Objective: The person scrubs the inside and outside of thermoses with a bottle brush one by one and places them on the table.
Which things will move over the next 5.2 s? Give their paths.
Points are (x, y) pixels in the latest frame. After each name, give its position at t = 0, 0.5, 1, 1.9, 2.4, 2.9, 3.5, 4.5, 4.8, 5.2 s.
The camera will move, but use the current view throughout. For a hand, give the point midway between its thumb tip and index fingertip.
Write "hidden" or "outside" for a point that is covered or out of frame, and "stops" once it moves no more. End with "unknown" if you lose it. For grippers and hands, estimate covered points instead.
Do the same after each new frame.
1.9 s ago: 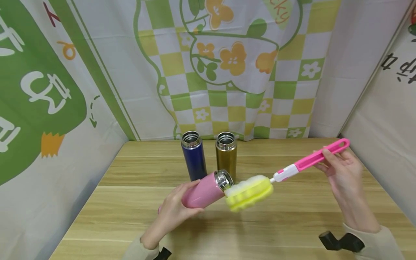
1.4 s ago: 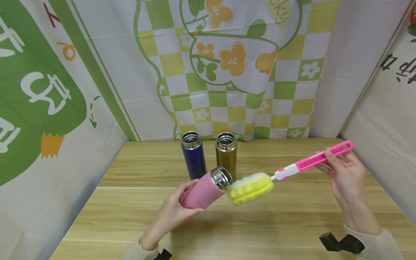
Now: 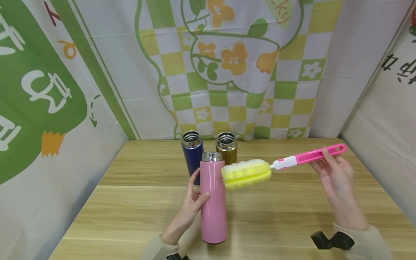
pink thermos: (213, 199) (218, 197) (214, 186) (214, 183) (215, 193) (216, 198) (212, 196) (214, 194) (213, 190) (212, 183)
sponge bottle brush with pink handle: (284, 163) (273, 153) (269, 164) (262, 182) (268, 162) (271, 153) hidden (272, 148) (269, 158) (267, 171)
left hand: (199, 178) (202, 176) (198, 169) (197, 166) (201, 172) (204, 179) (199, 178) (197, 174) (197, 171) (197, 166)
right hand: (316, 149) (303, 142) unknown

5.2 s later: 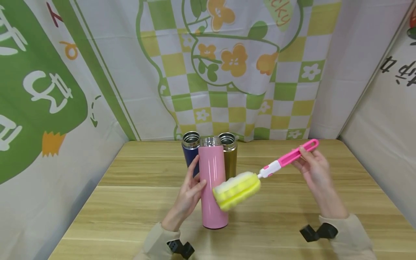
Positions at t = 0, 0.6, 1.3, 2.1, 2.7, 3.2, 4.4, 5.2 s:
sponge bottle brush with pink handle: (266, 172) (263, 185) (270, 149) (274, 139) (282, 143) (280, 140) (271, 147) (261, 186)
right hand: (292, 147) (283, 152) (298, 131) (305, 126) (312, 127) (310, 127) (299, 131) (280, 152)

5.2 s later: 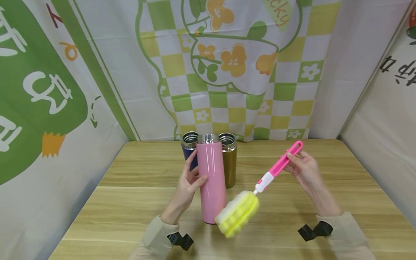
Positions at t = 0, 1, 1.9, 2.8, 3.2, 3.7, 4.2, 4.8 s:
pink thermos: (212, 179) (211, 192) (211, 189) (209, 190) (210, 190) (208, 181) (207, 182) (208, 189)
sponge bottle brush with pink handle: (261, 186) (268, 146) (278, 149) (276, 145) (273, 149) (262, 176) (260, 184) (267, 154)
left hand: (197, 162) (201, 172) (195, 170) (200, 173) (200, 172) (194, 167) (193, 166) (195, 171)
right hand: (280, 152) (296, 131) (307, 136) (306, 134) (302, 136) (285, 150) (280, 153) (294, 138)

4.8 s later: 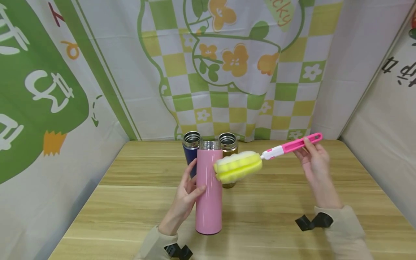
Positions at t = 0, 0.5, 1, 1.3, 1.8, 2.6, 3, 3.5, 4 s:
pink thermos: (209, 188) (208, 189) (193, 179) (185, 173) (181, 169) (186, 167) (184, 166) (183, 169) (179, 171)
sponge bottle brush with pink handle: (268, 155) (275, 150) (281, 163) (281, 168) (278, 173) (263, 175) (261, 180) (273, 175) (274, 172)
left hand: (196, 171) (193, 172) (175, 166) (166, 163) (162, 161) (167, 161) (167, 163) (166, 166) (161, 171)
right hand: (296, 138) (304, 139) (309, 147) (309, 150) (302, 150) (286, 154) (284, 156) (296, 154) (298, 154)

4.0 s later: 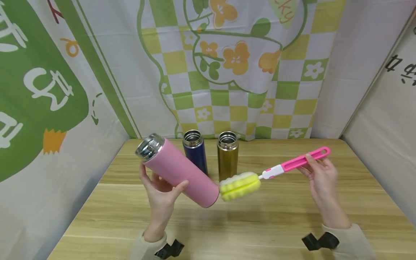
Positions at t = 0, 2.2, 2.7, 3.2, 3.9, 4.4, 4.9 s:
pink thermos: (179, 170) (141, 165) stops
sponge bottle brush with pink handle: (274, 171) (303, 177) (303, 176) (301, 172) (291, 165) (286, 163) (282, 161)
left hand: (161, 170) (134, 159) (131, 164) (138, 166) (179, 158) (187, 151) (189, 152)
right hand: (300, 153) (328, 163) (329, 162) (326, 157) (313, 143) (306, 139) (302, 137)

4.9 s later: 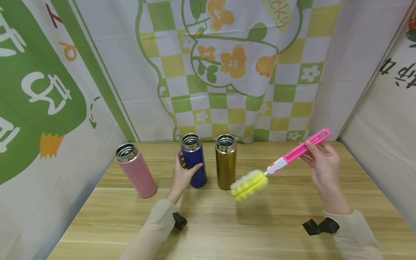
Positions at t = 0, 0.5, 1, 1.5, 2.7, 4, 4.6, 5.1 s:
blue thermos: (194, 161) (197, 170) (207, 179) (221, 188) (228, 195) stops
sponge bottle brush with pink handle: (280, 163) (283, 161) (288, 156) (299, 145) (277, 120) (240, 125) (233, 133) (226, 144)
left hand: (187, 154) (190, 163) (200, 172) (214, 181) (221, 186) stops
right hand: (299, 139) (304, 136) (311, 130) (328, 118) (300, 84) (239, 83) (225, 95) (214, 110)

